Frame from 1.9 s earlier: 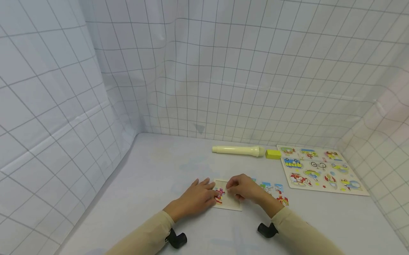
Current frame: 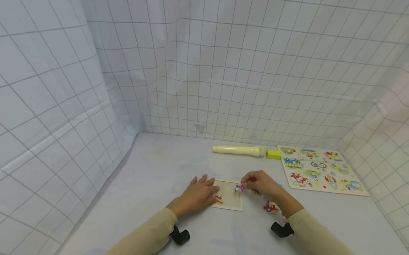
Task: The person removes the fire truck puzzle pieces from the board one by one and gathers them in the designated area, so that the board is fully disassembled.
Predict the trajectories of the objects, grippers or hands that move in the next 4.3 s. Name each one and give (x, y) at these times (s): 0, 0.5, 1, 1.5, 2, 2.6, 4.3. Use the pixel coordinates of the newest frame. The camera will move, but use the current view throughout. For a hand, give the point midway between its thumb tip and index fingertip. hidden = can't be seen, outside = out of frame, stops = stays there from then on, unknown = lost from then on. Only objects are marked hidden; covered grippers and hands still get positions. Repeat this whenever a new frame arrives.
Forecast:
red, white and blue puzzle piece: (239, 188) (255, 194) stops
red and cream puzzle piece: (218, 200) (218, 200) (218, 200) (218, 200) (218, 199) (221, 198) (256, 205)
right hand: (235, 184) (251, 189) (244, 184) (217, 196) (214, 199) (218, 195) (251, 203)

